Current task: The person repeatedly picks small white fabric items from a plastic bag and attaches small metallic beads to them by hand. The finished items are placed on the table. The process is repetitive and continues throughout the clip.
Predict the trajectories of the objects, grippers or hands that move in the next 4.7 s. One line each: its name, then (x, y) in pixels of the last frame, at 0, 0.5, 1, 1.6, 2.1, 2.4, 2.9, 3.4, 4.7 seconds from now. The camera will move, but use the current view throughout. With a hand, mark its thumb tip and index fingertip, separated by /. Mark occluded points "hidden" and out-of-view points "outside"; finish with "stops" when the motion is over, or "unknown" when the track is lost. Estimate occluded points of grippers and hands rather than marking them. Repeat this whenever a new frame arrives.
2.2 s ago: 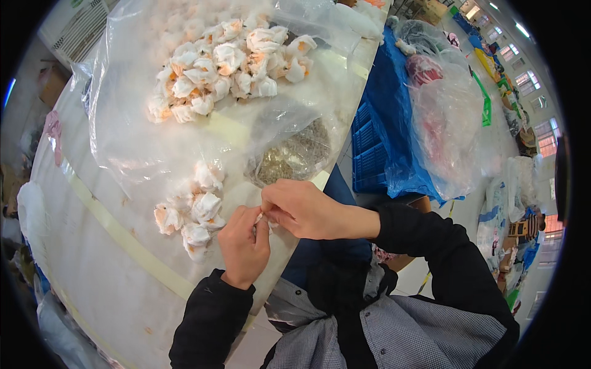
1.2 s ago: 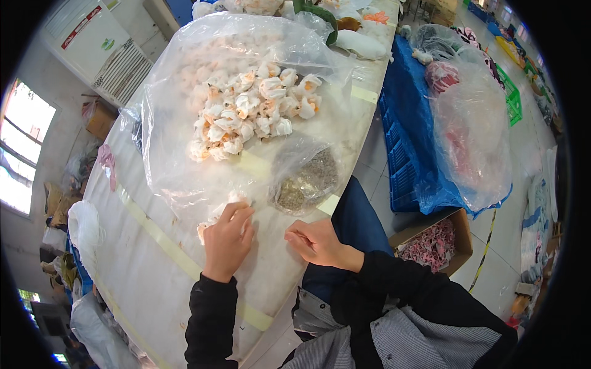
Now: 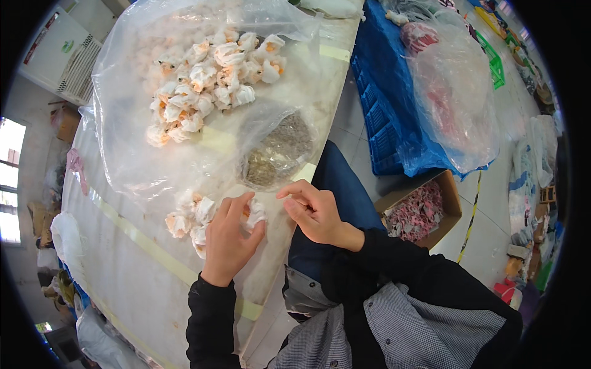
small white and orange fabric piece: (253, 213) (258, 199) (247, 205) (258, 207) (268, 224) (257, 214) (265, 230) (261, 229) (264, 233)
left hand: (258, 221)/(250, 195) (258, 210)/(249, 188) (258, 216)/(245, 192) (267, 216)/(260, 201) (271, 226)/(268, 204) (262, 226)/(259, 204) (278, 223)/(273, 219) (265, 218)/(262, 224) (277, 226)/(271, 221)
right hand: (285, 203)/(280, 194) (276, 213)/(273, 198) (273, 221)/(268, 214) (273, 211)/(275, 204) (277, 213)/(280, 209) (276, 215)/(280, 209) (288, 187)/(290, 185) (262, 168)/(262, 164) (276, 219)/(280, 215)

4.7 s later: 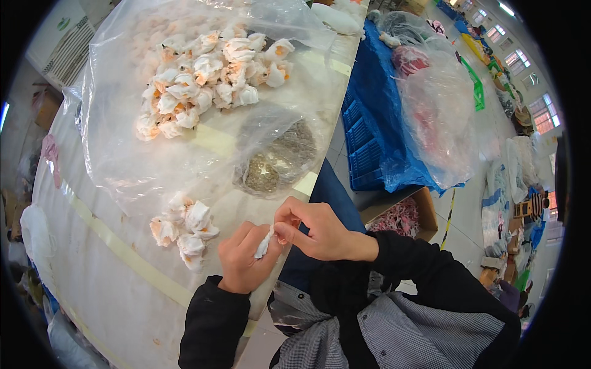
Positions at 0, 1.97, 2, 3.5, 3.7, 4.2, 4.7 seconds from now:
small white and orange fabric piece: (266, 243) (239, 233) (239, 234) (254, 242) (256, 242) (250, 227) (251, 210)
left hand: (276, 236)/(271, 230) (247, 221)/(246, 223) (248, 221)/(247, 223) (257, 232)/(256, 230) (260, 234)/(259, 230) (255, 224)/(252, 217) (258, 225)/(248, 218)
right hand: (277, 229)/(280, 225) (242, 202)/(245, 200) (244, 206)/(246, 206) (268, 233)/(275, 228) (270, 235)/(275, 229) (274, 218)/(274, 214) (270, 226)/(271, 216)

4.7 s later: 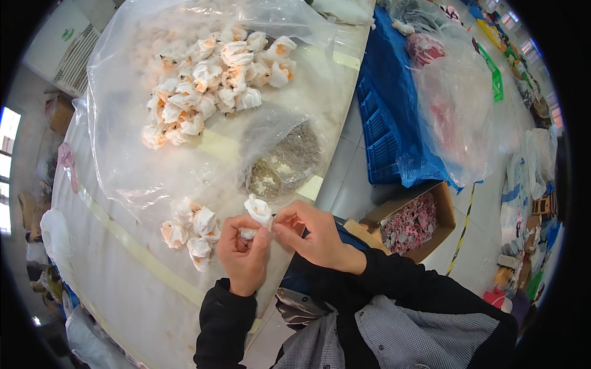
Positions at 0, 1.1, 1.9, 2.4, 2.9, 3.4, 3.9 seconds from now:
small white and orange fabric piece: (257, 216) (262, 224) (258, 226) (255, 224) (265, 232) (266, 239) (254, 228)
left hand: (263, 230)/(253, 223) (263, 232)/(257, 220) (266, 235)/(258, 218) (259, 234)/(258, 223) (274, 234)/(271, 217) (275, 235)/(272, 227) (261, 231)/(260, 223)
right hand: (275, 231)/(276, 221) (275, 222)/(275, 215) (274, 221)/(279, 218) (271, 217)/(276, 212) (275, 227)/(278, 222) (275, 226)/(279, 224) (270, 181)/(273, 175)

